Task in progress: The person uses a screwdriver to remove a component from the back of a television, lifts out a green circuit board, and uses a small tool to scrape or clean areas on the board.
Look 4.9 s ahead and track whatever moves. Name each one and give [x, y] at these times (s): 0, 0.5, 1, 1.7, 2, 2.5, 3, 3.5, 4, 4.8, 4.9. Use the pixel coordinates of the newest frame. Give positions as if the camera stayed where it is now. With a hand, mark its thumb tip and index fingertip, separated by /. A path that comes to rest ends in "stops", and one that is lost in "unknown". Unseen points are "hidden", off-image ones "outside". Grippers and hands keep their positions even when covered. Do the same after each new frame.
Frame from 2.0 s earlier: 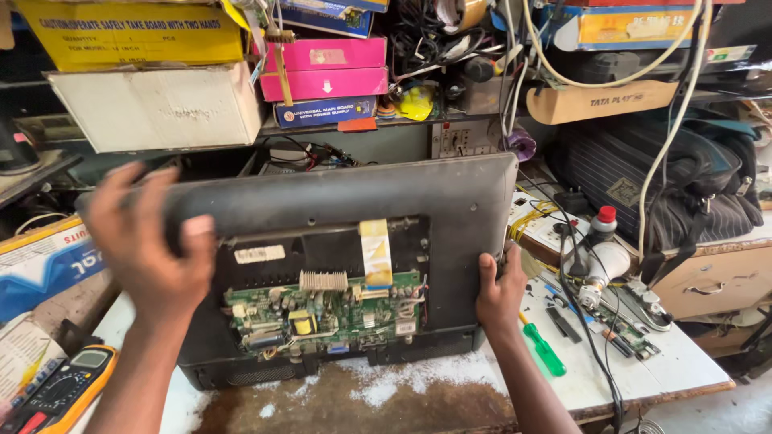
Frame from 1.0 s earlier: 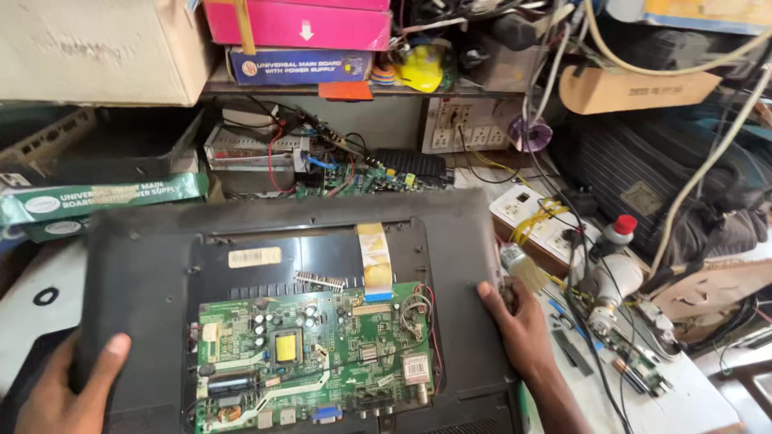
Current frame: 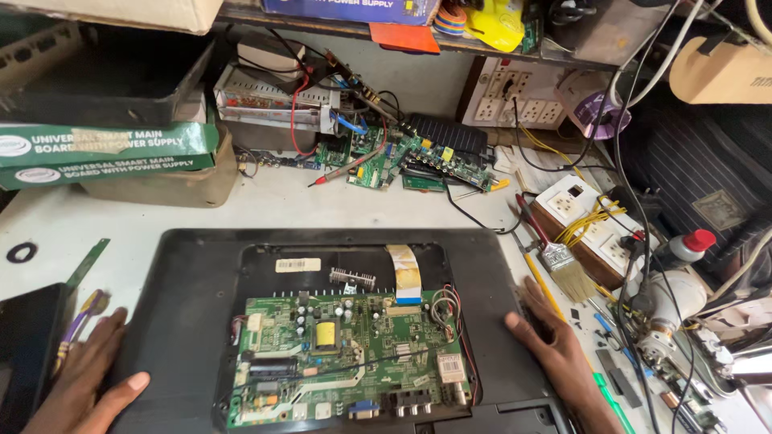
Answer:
black flat-screen television: [332, 346] [351, 363] [359, 358] [344, 373] [329, 355] stops
green-handled screwdriver with yellow shaft: [594, 371] [594, 371] [594, 371] [594, 371] [594, 371] [588, 350] [612, 312] [533, 109] [177, 149] [213, 166] [214, 161]
left hand: [147, 370]/[118, 321] [197, 405]/[159, 313] [295, 422]/[306, 281] [283, 433]/[278, 308] outside/[232, 265] [234, 404]/[236, 298] [230, 356]/[241, 299] [245, 301]/[262, 283] [250, 303]/[258, 281] [252, 301]/[260, 284] [252, 300]/[259, 287]
right hand: [511, 321]/[523, 290] [519, 312]/[519, 286] [523, 311]/[520, 292] [526, 316]/[524, 299] [528, 314]/[522, 302] [578, 359]/[601, 349] [638, 325]/[661, 312] outside [212, 17]/outside [175, 45]/outside [166, 29]/outside

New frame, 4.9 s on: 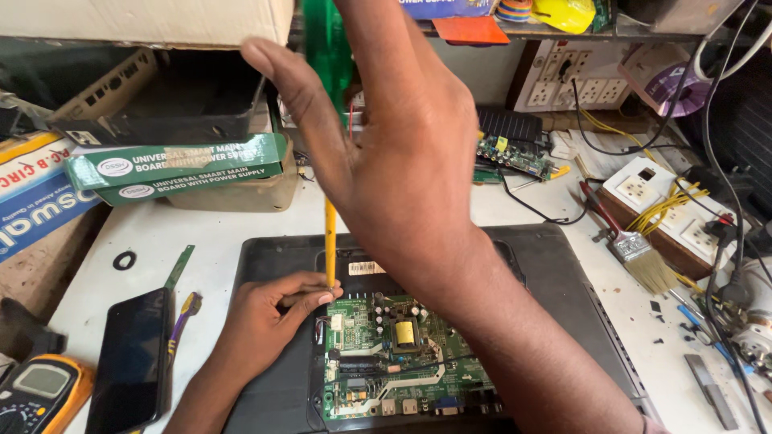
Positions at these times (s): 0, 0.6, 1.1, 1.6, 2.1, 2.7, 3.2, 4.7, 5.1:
green-handled screwdriver with yellow shaft: [330, 169] [349, 193] [291, 130] [314, 271] [296, 188] [323, 206] [298, 187] [326, 181] [310, 181]
left hand: [323, 295]/[328, 283] [332, 300]/[335, 288] [331, 298]/[326, 294] [338, 298]/[334, 290] [337, 306]/[333, 296] [339, 306]/[335, 297] [340, 307]/[334, 296] [330, 312]/[342, 299] [332, 299]/[336, 284]
right hand: [284, 60]/outside [390, 10]/[321, 65] [406, 1]/[295, 83] [353, 25]/[303, 83] outside/[294, 76] [410, 5]/[371, 119] outside/[331, 80] [360, 28]/[295, 89] [330, 54]/[265, 97]

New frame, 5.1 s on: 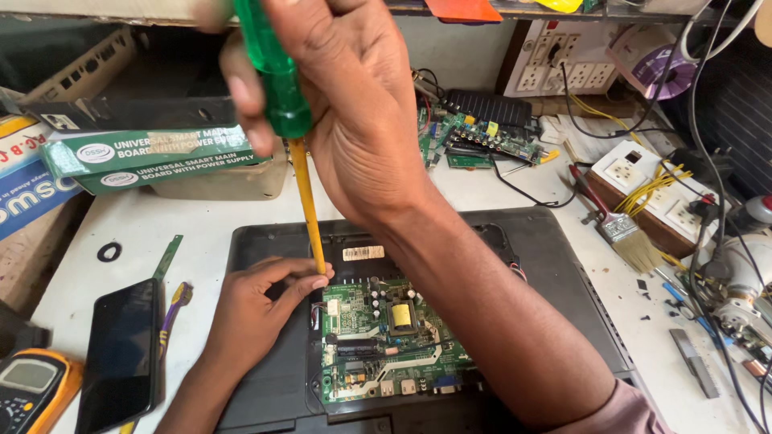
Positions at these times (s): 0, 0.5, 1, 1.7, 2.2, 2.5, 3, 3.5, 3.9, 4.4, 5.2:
green-handled screwdriver with yellow shaft: [296, 145] [305, 126] [283, 112] [375, 121] [383, 129] [439, 101] outside [661, 264] [648, 278] [653, 294] [653, 294]
left hand: [321, 281]/[325, 266] [318, 278]/[316, 266] [323, 278]/[329, 258] [329, 279]/[316, 269] [326, 291]/[330, 280] [325, 289]/[325, 275] [317, 263]/[310, 255] [649, 346]/[657, 347] [652, 334]/[645, 312] [318, 265]/[307, 259] [313, 300]/[291, 303]
right hand: [312, 5]/[243, 56] [249, 176]/[256, 117] [215, 118]/[236, 144] [351, 131]/[377, 125] [355, 147]/[352, 137] [394, 116]/[408, 76] outside [658, 268]/[665, 267] [647, 280]/[656, 277] [518, 301]/[522, 238] [523, 287]/[501, 275]

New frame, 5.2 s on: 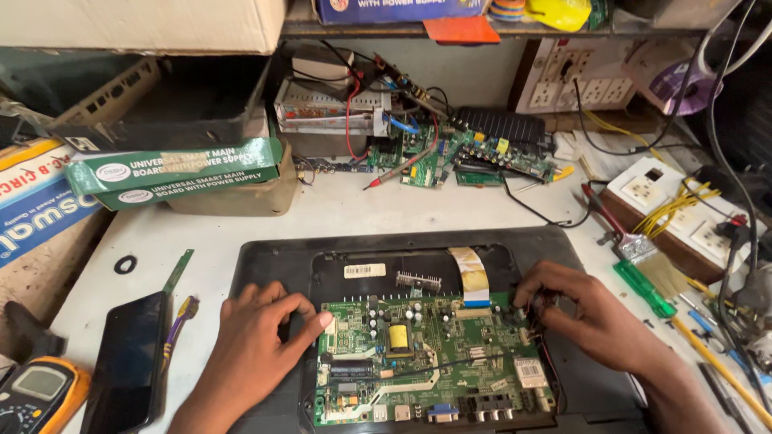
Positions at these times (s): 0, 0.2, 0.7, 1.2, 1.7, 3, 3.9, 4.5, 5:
left hand: [328, 323]/[307, 325] [330, 326]/[310, 325] [323, 327]/[310, 325] [316, 325]/[300, 335] [315, 326]/[306, 314] [338, 413]/[338, 290] [562, 430]/[483, 325] [547, 397]/[494, 303] [544, 403]/[492, 303]
right hand: [547, 317]/[523, 303] [547, 316]/[523, 305] [537, 308]/[523, 301] [558, 319]/[549, 314] [535, 336]/[536, 317] [533, 325]/[541, 323] [529, 322]/[538, 315] [533, 338]/[548, 336] [523, 282]/[551, 301]

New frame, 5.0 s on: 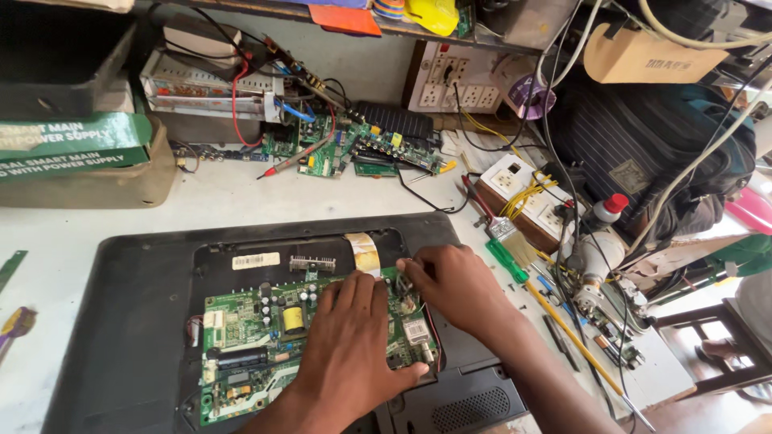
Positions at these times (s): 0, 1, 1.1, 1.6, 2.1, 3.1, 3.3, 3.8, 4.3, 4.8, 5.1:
green television circuit board: [314, 341] [318, 339] [318, 340] [317, 340] [319, 339] [323, 342] [321, 337] [335, 360] [326, 351] [325, 286] [336, 293]
small wired module with finned metal heatsink: [312, 264] [312, 264] [312, 264] [312, 264] [312, 264] [312, 264] [313, 268] [327, 303] [346, 321] [361, 335] [360, 349]
left hand: [422, 373]/[378, 288] [424, 368]/[377, 288] [426, 367]/[376, 286] [423, 371]/[373, 284] [421, 376]/[373, 289] outside/[207, 298] [235, 431]/[211, 306] [218, 432]/[214, 370] [196, 415]/[189, 377] [174, 338]/[216, 336] [205, 331]/[235, 324]
right hand: [405, 266]/[429, 282] [410, 276]/[428, 281] [411, 281]/[428, 284] [412, 285]/[427, 290] [434, 248]/[442, 260] [427, 376]/[410, 331] [430, 363]/[422, 318] [451, 384]/[463, 341] [460, 342]/[461, 308] [371, 160]/[390, 187] [396, 180]/[389, 205]

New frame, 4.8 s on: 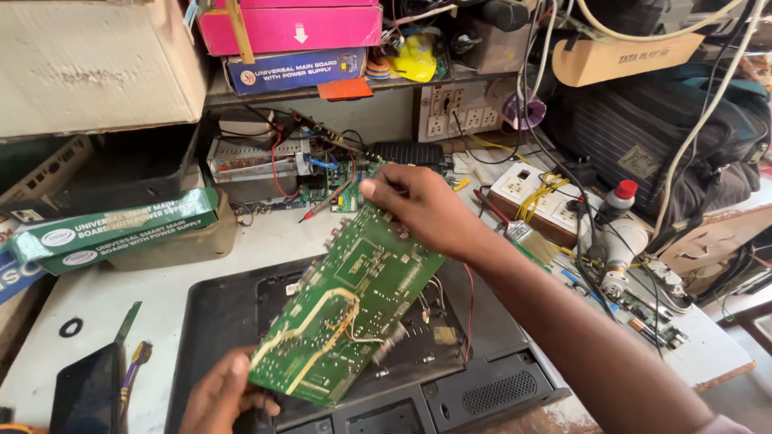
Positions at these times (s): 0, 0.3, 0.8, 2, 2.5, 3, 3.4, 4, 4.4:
green television circuit board: [350, 301] [363, 310] [347, 325] [342, 327] [356, 331] [356, 332] [352, 328] stops
small wired module with finned metal heatsink: [390, 346] [394, 363] [388, 376] [385, 380] [403, 355] [420, 330] [384, 281] [396, 320] hidden
left hand: [237, 360]/[269, 360] [260, 353]/[283, 348] [250, 364]/[259, 352] [255, 361]/[274, 338] [262, 370]/[275, 358] [263, 365]/[279, 340] [260, 361]/[272, 337] stops
right hand: [365, 192]/[386, 211] [401, 207]/[398, 229] [407, 224]/[397, 241] [387, 254]/[402, 239] [364, 364]/[354, 329] [379, 332]/[372, 308] [439, 242]/[366, 266] [429, 264]/[383, 304] [388, 368]/[393, 352]

